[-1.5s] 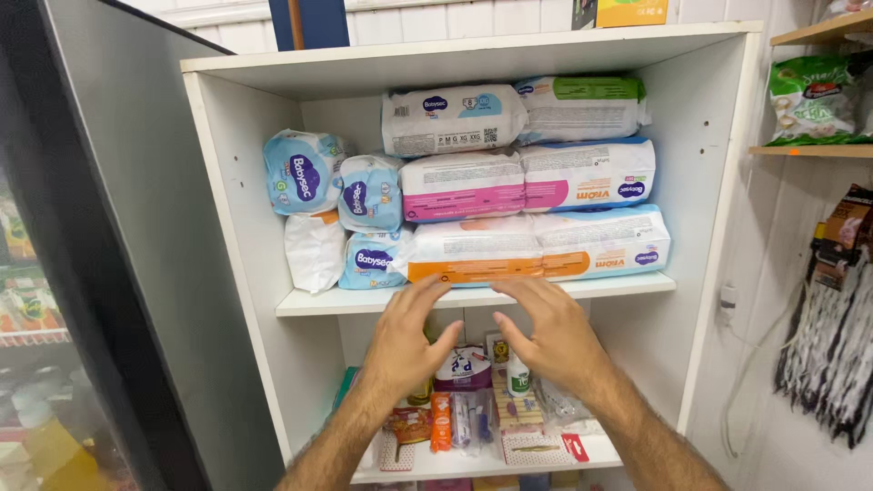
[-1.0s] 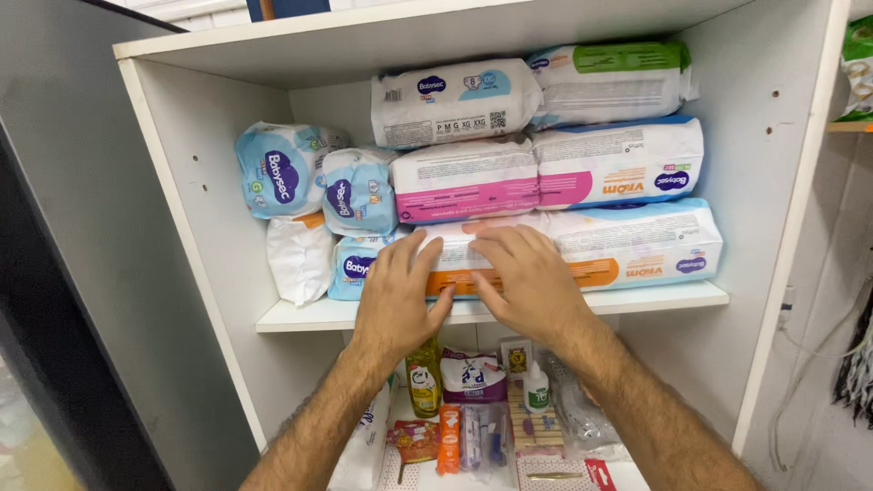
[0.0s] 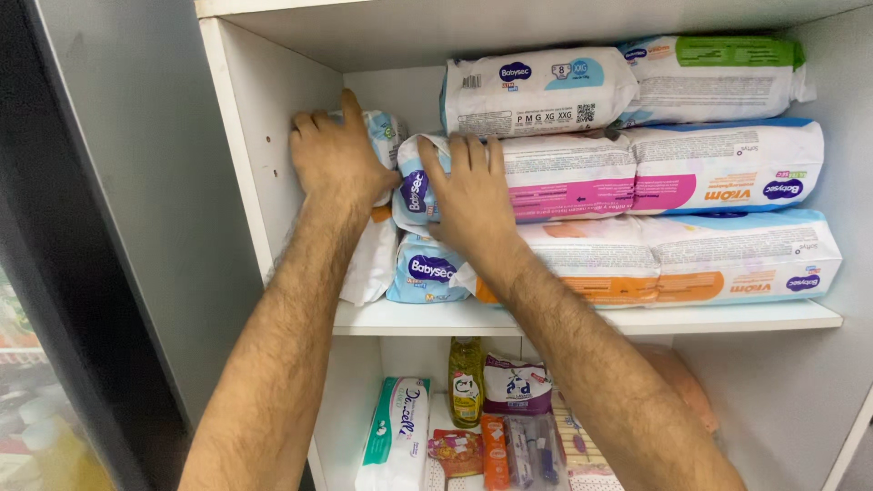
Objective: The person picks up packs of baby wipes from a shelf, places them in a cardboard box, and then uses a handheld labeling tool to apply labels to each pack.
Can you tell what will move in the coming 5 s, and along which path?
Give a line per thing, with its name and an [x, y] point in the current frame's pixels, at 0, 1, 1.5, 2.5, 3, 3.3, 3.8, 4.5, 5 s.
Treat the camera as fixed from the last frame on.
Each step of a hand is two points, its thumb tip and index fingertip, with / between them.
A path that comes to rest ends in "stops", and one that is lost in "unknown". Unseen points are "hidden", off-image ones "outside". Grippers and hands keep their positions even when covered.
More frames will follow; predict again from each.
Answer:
white Babysec pack with green side stripe: [366, 142] [332, 182] [330, 278] outside outside outside outside outside outside
white and blue Babysec pack, size M: [420, 184] [435, 204] [454, 240] outside outside hidden outside outside outside
left hand: [395, 177]/[345, 88] [373, 227]/[302, 179] [384, 340]/[260, 337] outside outside outside outside outside outside
right hand: [434, 224]/[420, 138] [417, 280]/[443, 237] [406, 354]/[484, 289] outside outside unknown

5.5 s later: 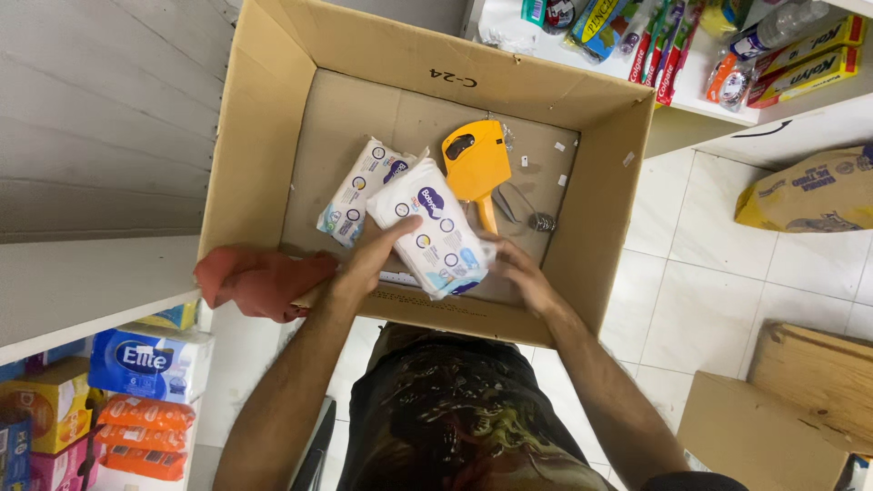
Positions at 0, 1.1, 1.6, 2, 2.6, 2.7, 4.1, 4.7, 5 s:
white Babysec pack with green side stripe: [362, 188] [370, 185] [345, 197] [334, 204] stops
white and blue Babysec pack, size M: [427, 228] [428, 228] [409, 215] [411, 213] [411, 208] [412, 209] [412, 219] [410, 225] [413, 226]
left hand: [431, 209]/[406, 208] [392, 222]/[349, 163] [369, 226]/[322, 184] [407, 246]/[383, 212] [435, 250]/[393, 193] [434, 248]/[392, 191] [420, 230]/[379, 185] [407, 226]/[392, 210] [416, 238]/[387, 209]
right hand: [481, 271]/[483, 246] [435, 243]/[451, 218] [410, 229]/[431, 215] [469, 232]/[471, 221] [477, 226]/[495, 210] [479, 226]/[497, 210] [478, 225]/[505, 199] stops

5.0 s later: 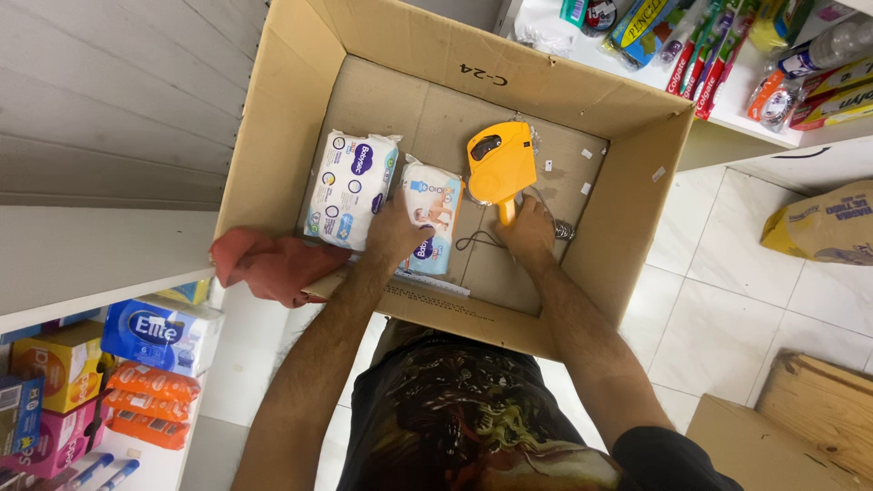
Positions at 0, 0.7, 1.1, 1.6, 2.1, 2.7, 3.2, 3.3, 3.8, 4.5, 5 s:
white and blue Babysec pack, size M: [428, 218] [436, 220] [439, 219] [450, 215] [426, 191] [436, 211] [421, 224] stops
yellow price labeling gun: [501, 166] [502, 168] [500, 167] [508, 168] [506, 170] [501, 197] [476, 231] [467, 245] [476, 336] [494, 482] outside
left hand: [431, 230]/[404, 198] [456, 241]/[427, 218] [452, 235]/[440, 219] [470, 212]/[428, 208] [443, 218]/[399, 174] [445, 246]/[434, 187] [457, 258]/[429, 166] [459, 257]/[428, 162] [465, 309]/[434, 204] [487, 456]/[430, 322] outside/[372, 398]
right hand: [494, 223]/[525, 198] [494, 225]/[524, 199] [488, 229]/[523, 197] [493, 229]/[523, 203] [501, 232]/[533, 202] [512, 274]/[511, 233] [484, 317]/[472, 268] [475, 332]/[464, 274] [497, 391]/[469, 330] [526, 398]/[516, 369] [469, 470]/[465, 447]

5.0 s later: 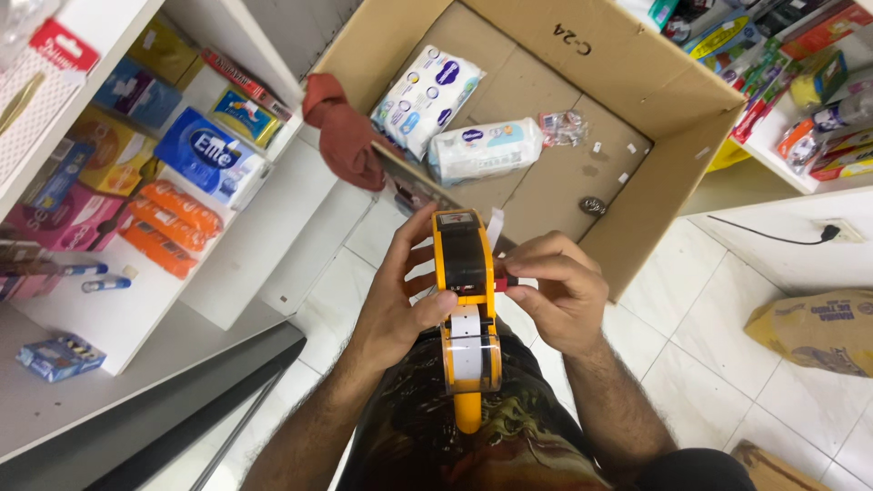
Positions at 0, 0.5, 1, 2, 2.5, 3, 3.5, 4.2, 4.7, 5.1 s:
yellow price labeling gun: [467, 304] [415, 343] [444, 315] [535, 229] [533, 225] [536, 229] stops
left hand: [461, 306]/[434, 207] [398, 348]/[395, 241] [431, 321]/[421, 217] [535, 224]/[493, 145] [530, 219]/[490, 142] [533, 221]/[492, 147] [536, 226]/[494, 150] stops
right hand: [507, 286]/[511, 263] [455, 327]/[463, 313] [485, 299]/[491, 285] [569, 216]/[576, 200] [569, 210]/[569, 191] [572, 209]/[568, 190] [578, 217]/[569, 195] [582, 213]/[571, 191] [581, 208]/[575, 191] [583, 205]/[579, 190]

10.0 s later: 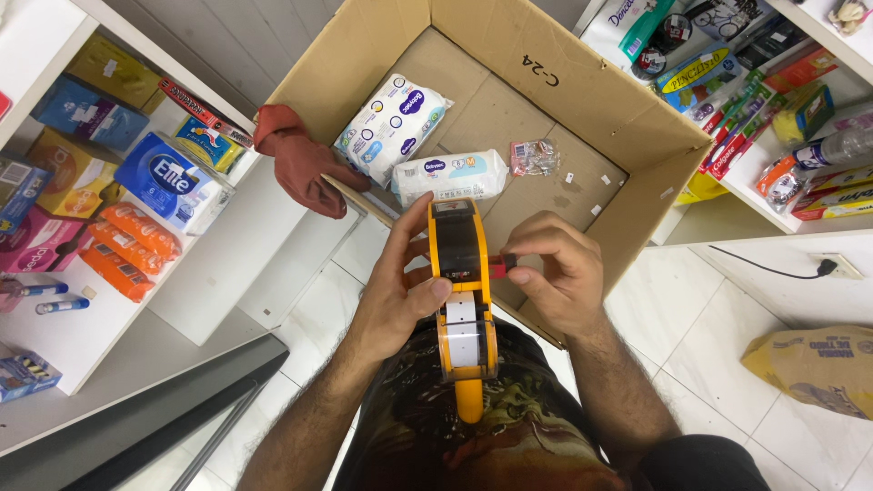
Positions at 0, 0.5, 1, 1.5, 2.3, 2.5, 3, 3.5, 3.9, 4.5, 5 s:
right hand: [512, 267]/[506, 249] [506, 269]/[501, 247] [509, 272]/[504, 250] [512, 272]/[507, 252] [516, 266]/[507, 254] [518, 265]/[507, 258] [522, 260]/[515, 270] stops

